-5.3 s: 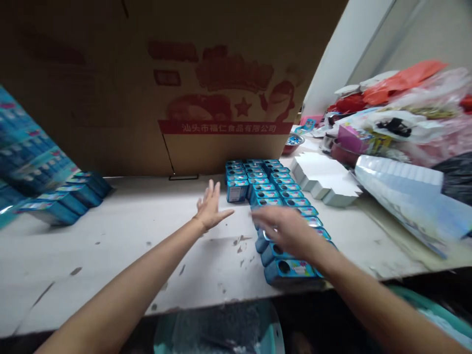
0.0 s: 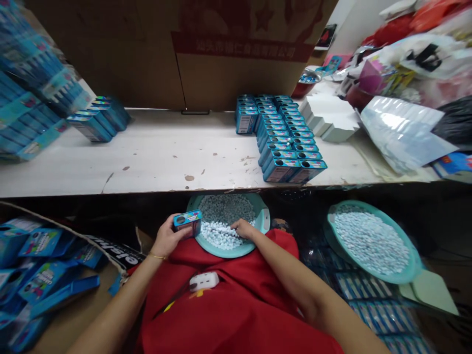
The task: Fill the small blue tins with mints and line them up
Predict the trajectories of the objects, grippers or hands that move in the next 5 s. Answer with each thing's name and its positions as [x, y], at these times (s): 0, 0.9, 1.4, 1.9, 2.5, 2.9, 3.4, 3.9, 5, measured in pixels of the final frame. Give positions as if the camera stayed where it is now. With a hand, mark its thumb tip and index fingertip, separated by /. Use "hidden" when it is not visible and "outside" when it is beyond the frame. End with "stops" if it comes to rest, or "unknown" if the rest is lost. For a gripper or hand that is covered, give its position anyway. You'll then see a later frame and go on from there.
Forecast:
narrow metal scoop: [220, 230] [215, 213] [234, 212] [224, 231] [217, 214] [233, 210] [225, 237] [224, 216] [224, 234]
small blue tin: [187, 223] [207, 218] [204, 214] [196, 214] [207, 217] [203, 214] [198, 214] [202, 218] [197, 221]
left hand: [190, 227]/[185, 216] [209, 223]/[208, 212] [204, 221]/[201, 211] [200, 220]/[194, 210] [207, 223]/[208, 212] [202, 221]/[199, 211] [200, 221]/[193, 211] [205, 223]/[202, 212] [196, 227]/[193, 216]
right hand: [239, 230]/[230, 232] [229, 208]/[223, 208] [246, 214]/[240, 214] [239, 233]/[230, 234] [227, 211]/[223, 211] [246, 214]/[239, 215] [238, 235]/[227, 235] [246, 217]/[231, 217] [236, 233]/[229, 234]

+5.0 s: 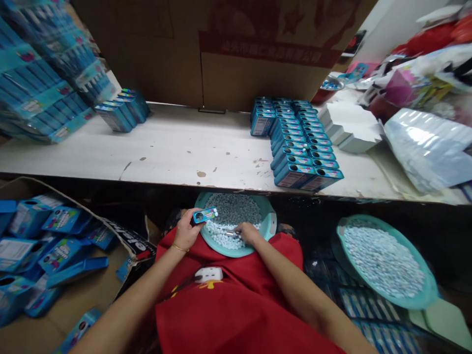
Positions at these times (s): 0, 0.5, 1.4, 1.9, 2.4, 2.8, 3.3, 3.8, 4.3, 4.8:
narrow metal scoop: [229, 232] [226, 217] [226, 217] [232, 220] [230, 220] [233, 220] [242, 206] [229, 233] [238, 212] [232, 211]
small blue tin: [205, 216] [212, 217] [222, 161] stops
small blue tin: hidden hidden hidden outside outside [156, 279] [172, 270] [180, 236] [216, 211] [218, 214]
left hand: [205, 221]/[202, 211] [212, 222]/[212, 210] [210, 171]/[199, 152] outside/[66, 334] outside [150, 264]/[163, 259] [169, 285]/[178, 263] [177, 249]/[177, 226] [217, 217]/[215, 207] [218, 219]/[217, 208]
right hand: [241, 233]/[235, 234] [245, 219]/[236, 220] [239, 229]/[232, 222] [235, 231]/[236, 228] [234, 232]/[233, 229] [237, 229]/[233, 229] [248, 219]/[246, 220] [235, 233]/[231, 232] [254, 217]/[246, 217] [246, 211]/[244, 212]

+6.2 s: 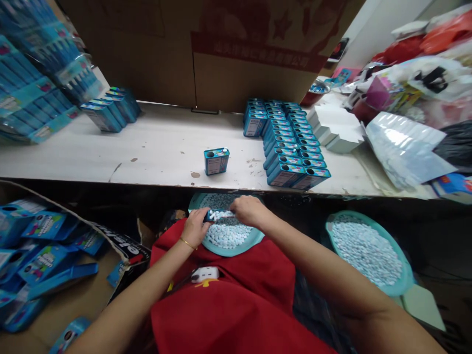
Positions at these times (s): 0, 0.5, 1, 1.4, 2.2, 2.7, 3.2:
narrow metal scoop: [224, 213] [235, 213] [224, 232] [227, 213] [234, 215] [225, 233] [225, 211]
small blue tin: [209, 216] [207, 211] [201, 210] [206, 214] stops
left hand: [211, 221]/[211, 210] [205, 218]/[202, 208] [199, 217]/[195, 207] [207, 219]/[206, 208] [200, 221]/[199, 210] [199, 219]/[194, 209] [208, 218]/[206, 208]
right hand: [236, 212]/[232, 213] [247, 217]/[240, 215] [239, 233]/[230, 231] [244, 218]/[234, 216] [245, 218]/[238, 217] [237, 234]/[228, 235] [246, 215]/[234, 216]

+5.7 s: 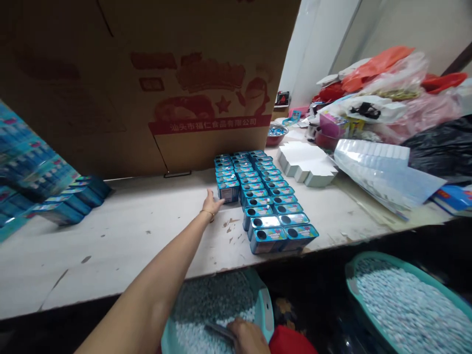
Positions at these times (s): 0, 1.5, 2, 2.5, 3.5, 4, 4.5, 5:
narrow metal scoop: [220, 332] [214, 330] [226, 290] [219, 298] [196, 326] [208, 338] [215, 331] [191, 327]
small blue tin: hidden outside outside outside [191, 323] [180, 319] [180, 323] [192, 322]
left hand: [224, 202]/[208, 187] outside outside outside/[145, 340] [186, 338]/[187, 314] [177, 334]/[173, 314] [179, 334]/[175, 313] [186, 338]/[188, 314]
right hand: [238, 336]/[225, 331] [227, 346]/[221, 328] [240, 311]/[239, 311] unknown

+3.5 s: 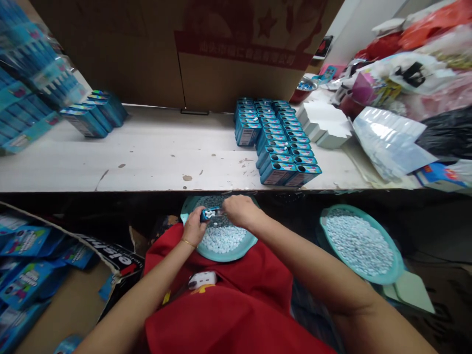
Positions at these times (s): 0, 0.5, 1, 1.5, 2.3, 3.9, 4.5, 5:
narrow metal scoop: [220, 209] [217, 230] [227, 220] [216, 210] [219, 237] hidden [217, 217] [229, 217]
small blue tin: [210, 214] [203, 211] [202, 213] [210, 214] [199, 210] [195, 211] [205, 217] [199, 218]
left hand: [207, 221]/[208, 209] [201, 217]/[198, 207] [202, 218]/[199, 207] [206, 221]/[208, 210] [199, 218]/[193, 208] [195, 219]/[189, 208] [202, 224]/[203, 211] [198, 224]/[194, 213]
right hand: [232, 212]/[229, 211] [228, 231]/[222, 231] [242, 225]/[232, 224] [228, 214]/[227, 211] [234, 237]/[226, 237] unknown

